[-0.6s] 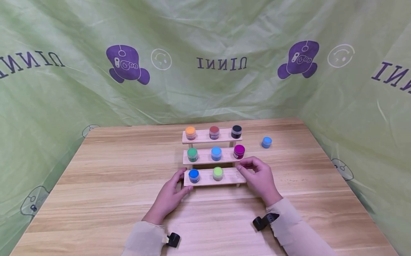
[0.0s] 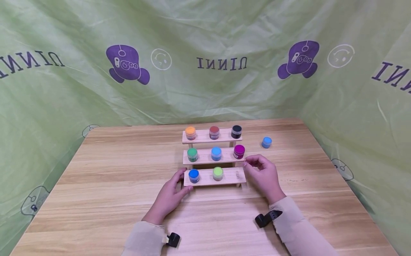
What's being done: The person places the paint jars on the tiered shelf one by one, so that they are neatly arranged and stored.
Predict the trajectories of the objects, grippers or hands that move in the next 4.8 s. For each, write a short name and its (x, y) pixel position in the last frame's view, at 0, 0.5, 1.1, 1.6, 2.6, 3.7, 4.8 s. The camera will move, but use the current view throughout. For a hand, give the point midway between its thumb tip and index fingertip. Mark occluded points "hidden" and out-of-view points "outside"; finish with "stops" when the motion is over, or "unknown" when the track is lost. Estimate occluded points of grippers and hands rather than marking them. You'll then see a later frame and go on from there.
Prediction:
right hand: (245, 162) (251, 159) (257, 157) (261, 155) (270, 148) (271, 140) (269, 141)

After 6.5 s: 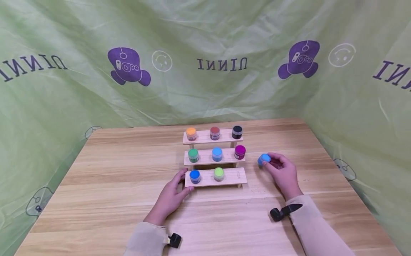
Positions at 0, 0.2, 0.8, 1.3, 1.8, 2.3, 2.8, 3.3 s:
light blue paint jar: (264, 160) (262, 162) (255, 167) (252, 169) (250, 170) (248, 170) (245, 171) (243, 172)
right hand: (266, 158) (264, 161) (257, 166) (254, 168) (252, 168) (251, 170) (247, 172) (245, 173)

